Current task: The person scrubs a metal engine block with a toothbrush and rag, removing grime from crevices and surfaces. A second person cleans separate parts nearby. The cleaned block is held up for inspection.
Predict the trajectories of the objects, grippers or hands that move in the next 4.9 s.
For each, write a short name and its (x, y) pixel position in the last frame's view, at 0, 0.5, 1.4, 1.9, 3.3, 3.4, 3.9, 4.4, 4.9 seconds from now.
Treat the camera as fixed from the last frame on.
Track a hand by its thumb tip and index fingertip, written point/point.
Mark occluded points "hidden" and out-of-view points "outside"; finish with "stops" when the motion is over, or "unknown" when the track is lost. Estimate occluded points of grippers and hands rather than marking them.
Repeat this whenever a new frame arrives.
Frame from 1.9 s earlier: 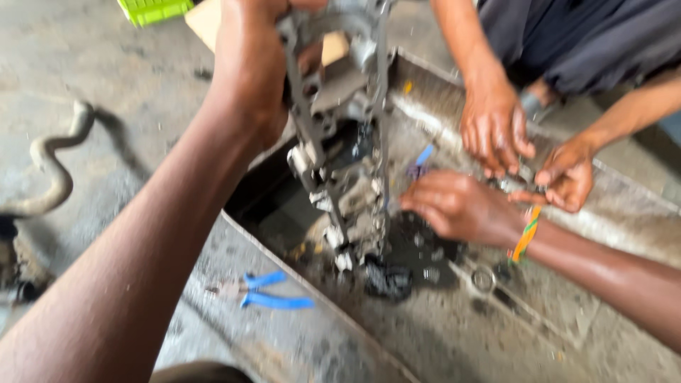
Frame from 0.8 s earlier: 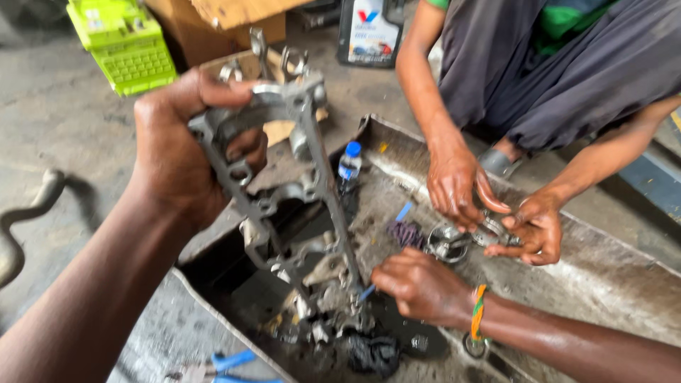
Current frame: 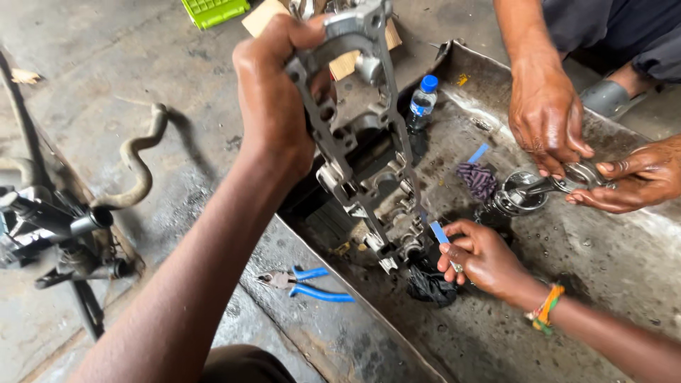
gray metal ladder-shaped engine part: (364, 138) (377, 136) (383, 146) (375, 146) hidden hidden hidden hidden hidden
small blue scrubbing tool: (443, 240) (432, 224) (437, 224) (433, 223) (437, 221) (433, 233) (423, 231) (431, 230) (429, 233)
left hand: (304, 34)/(328, 37) (318, 33)/(349, 40) (332, 36)/(360, 64) (324, 36)/(350, 53) unknown
right hand: (443, 244)/(441, 242) (436, 234)/(434, 234) (438, 239)/(435, 237) (433, 236)/(428, 237) (457, 229)/(454, 228) (449, 238)/(446, 241) (439, 235)/(440, 239) (448, 236)/(441, 234) (442, 239)/(440, 241)

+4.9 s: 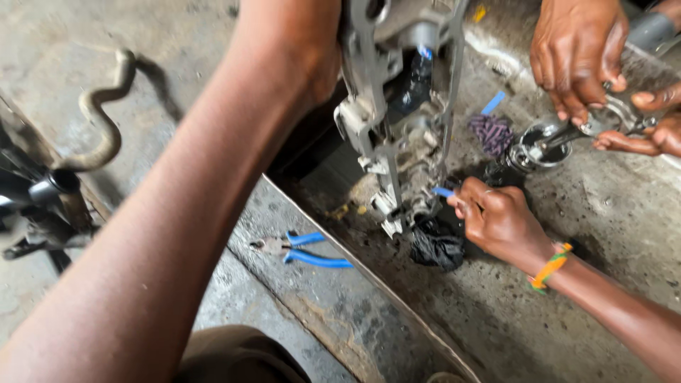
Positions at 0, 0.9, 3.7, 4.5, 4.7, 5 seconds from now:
small blue scrubbing tool: (447, 194) (439, 195) (449, 213) (436, 206) (437, 214) (443, 210)
right hand: (461, 199)/(460, 202) (456, 199)/(447, 197) (475, 213)/(465, 212) (460, 213)/(452, 210) (461, 212)/(454, 211) (462, 212)/(457, 214)

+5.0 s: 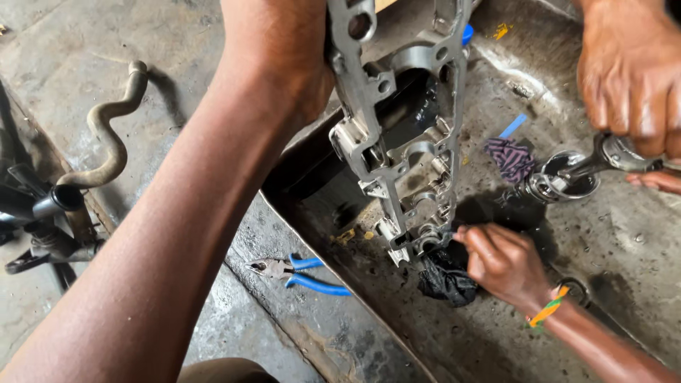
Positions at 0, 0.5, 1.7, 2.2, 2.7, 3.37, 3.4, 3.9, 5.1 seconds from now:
gray metal ladder-shaped engine part: hidden hidden (336, 103) (337, 101) (363, 109) (365, 119) (365, 119) (356, 113) (252, 139)
small blue scrubbing tool: (452, 232) (441, 223) (466, 221) (461, 225) (446, 234) (444, 237) (436, 239) (453, 230) (427, 219)
right hand: (472, 235)/(467, 237) (463, 229)/(463, 230) (471, 226)/(470, 228) (470, 233)/(466, 234) (445, 241)/(439, 247) (449, 248)/(443, 253) (448, 248)/(441, 253) (457, 241)/(450, 247) (419, 219)/(417, 224)

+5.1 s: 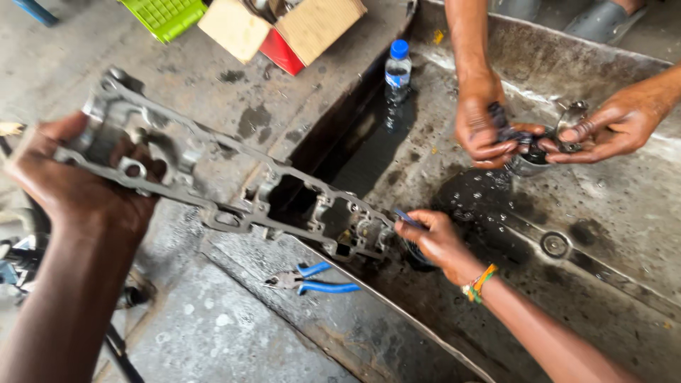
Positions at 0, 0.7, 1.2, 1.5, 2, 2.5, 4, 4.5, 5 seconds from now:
gray metal ladder-shaped engine part: (229, 179) (231, 179) (239, 174) (248, 170) (255, 169) (261, 166) hidden hidden hidden
small blue scrubbing tool: (409, 219) (419, 214) (421, 213) (429, 221) (434, 225) (435, 225) (406, 223) (407, 224) (410, 228)
left hand: (74, 124)/(96, 125) (86, 123)/(106, 129) (88, 118)/(112, 128) (87, 109)/(115, 128) (89, 91)/(127, 123) (100, 84)/(133, 101) unknown
right hand: (400, 221)/(401, 225) (406, 222)/(408, 228) (412, 224)/(411, 228) (416, 224)/(416, 231) (423, 232)/(427, 236) (426, 237)/(426, 236) (426, 230)/(418, 222) (426, 230)/(416, 222) (435, 233)/(421, 228)

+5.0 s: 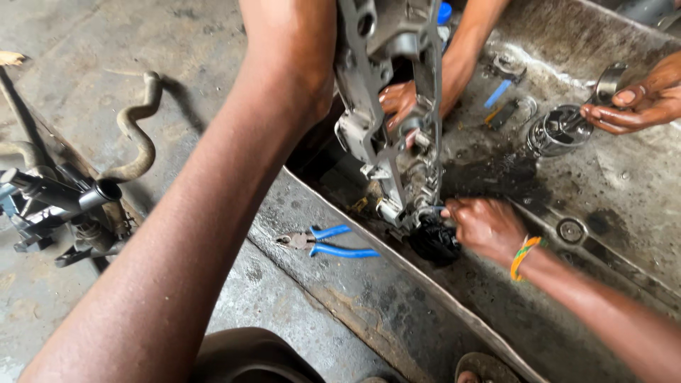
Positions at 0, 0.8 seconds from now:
small blue scrubbing tool: (439, 209) (470, 225)
right hand: (466, 215)/(452, 209) (454, 234)/(452, 238)

